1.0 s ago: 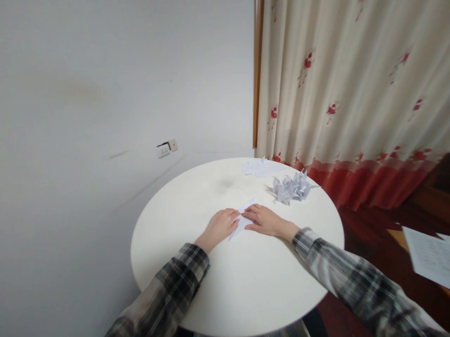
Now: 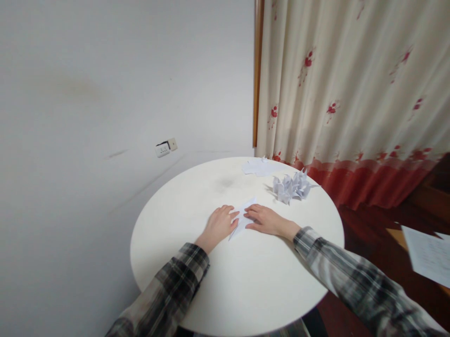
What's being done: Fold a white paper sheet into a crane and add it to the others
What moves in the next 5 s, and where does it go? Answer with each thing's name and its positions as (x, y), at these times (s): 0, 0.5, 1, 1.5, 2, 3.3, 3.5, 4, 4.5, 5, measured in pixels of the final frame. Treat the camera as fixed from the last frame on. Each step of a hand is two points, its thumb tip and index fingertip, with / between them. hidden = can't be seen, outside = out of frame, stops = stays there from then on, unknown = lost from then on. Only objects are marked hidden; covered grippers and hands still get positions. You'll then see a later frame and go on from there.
left hand: (237, 219)/(239, 214) (237, 219)/(237, 212) (237, 222)/(247, 218) (236, 221)/(245, 220) (239, 219)/(245, 216) (242, 218)/(244, 220) (241, 216)/(243, 220) (239, 214)/(241, 214) (242, 216)/(244, 214) (243, 218)/(245, 217)
right hand: (248, 228)/(244, 218) (248, 229)/(245, 218) (250, 215)/(247, 209) (252, 211)/(256, 208) (252, 218)/(245, 217) (246, 221)/(246, 219) (245, 218)/(246, 219) (247, 213)/(248, 215) (249, 213)/(245, 210) (248, 214)/(243, 212)

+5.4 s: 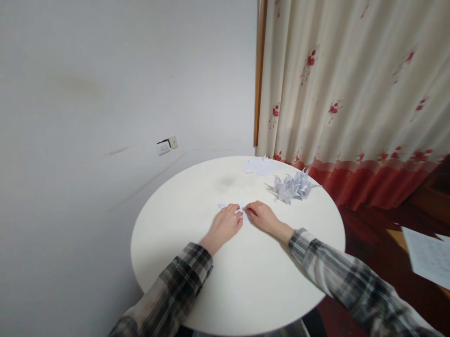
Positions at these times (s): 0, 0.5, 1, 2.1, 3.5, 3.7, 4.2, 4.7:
right hand: (249, 211)/(245, 212) (249, 211)/(245, 212) (249, 212)/(246, 212) (254, 216)/(245, 211) (247, 224)/(243, 218) (246, 222)/(243, 218) (247, 215)/(245, 217) (247, 213)/(247, 215)

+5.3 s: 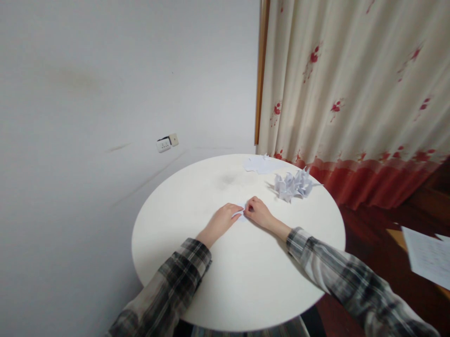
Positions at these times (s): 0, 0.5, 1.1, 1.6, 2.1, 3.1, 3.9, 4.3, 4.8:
right hand: (246, 211)/(246, 213) (246, 211)/(246, 212) (248, 213)/(245, 212) (257, 214)/(247, 213) (252, 207)/(249, 207) (250, 212)/(247, 207) (251, 211)/(246, 208) (251, 211)/(245, 208) (249, 214)/(244, 209)

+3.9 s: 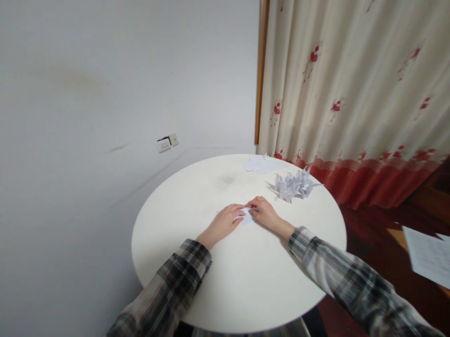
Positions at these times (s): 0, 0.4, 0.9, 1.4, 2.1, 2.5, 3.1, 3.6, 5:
left hand: (242, 218)/(246, 216) (241, 217)/(244, 216) (239, 216)/(241, 210) (240, 215)/(242, 216) (235, 223)/(246, 221) (237, 220)/(244, 220) (232, 213)/(234, 212) (226, 215)/(228, 210) (229, 210)/(224, 206)
right hand: (251, 211)/(246, 208) (251, 211)/(246, 208) (249, 214)/(244, 209) (248, 216)/(243, 212) (253, 219)/(247, 218) (253, 218)/(247, 218) (253, 217)/(246, 218) stops

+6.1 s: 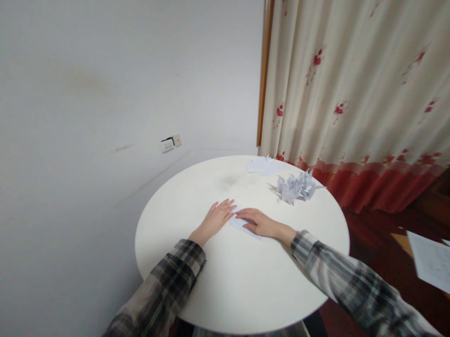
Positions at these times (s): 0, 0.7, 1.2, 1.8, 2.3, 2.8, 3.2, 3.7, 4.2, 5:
left hand: (233, 214)/(238, 207) (232, 213)/(230, 204) (236, 217)/(230, 203) (236, 218)/(234, 202) (232, 214)/(237, 214) (234, 216)/(233, 213) (234, 217)/(231, 216) (235, 214)/(236, 210) stops
right hand: (244, 227)/(235, 219) (244, 227)/(235, 218) (247, 235)/(237, 219) (255, 246)/(240, 220) (245, 231)/(239, 221) (242, 228)/(238, 224) (250, 225)/(241, 222) stops

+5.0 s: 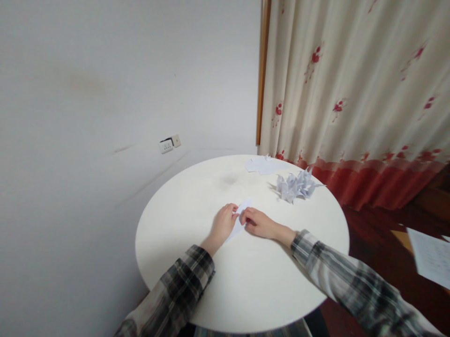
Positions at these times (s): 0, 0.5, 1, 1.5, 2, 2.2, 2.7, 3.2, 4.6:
partly folded white paper: (238, 221) (245, 217) (244, 214) (245, 213) (251, 198) (248, 207) (247, 215) (243, 220) (244, 225)
left hand: (236, 215)/(238, 210) (250, 226)/(245, 210) (234, 218)/(243, 212) (239, 214)/(246, 209) (235, 204)/(227, 189) (240, 209)/(234, 196) (240, 214)/(242, 203) (239, 215)/(243, 204) (241, 219)/(244, 220)
right hand: (250, 226)/(243, 227) (257, 213)/(253, 205) (257, 219)/(248, 207) (252, 213)/(248, 212) (252, 205)/(257, 197) (249, 212)/(253, 201) (249, 211)/(252, 202) (254, 208)/(252, 205) (254, 218)/(248, 220)

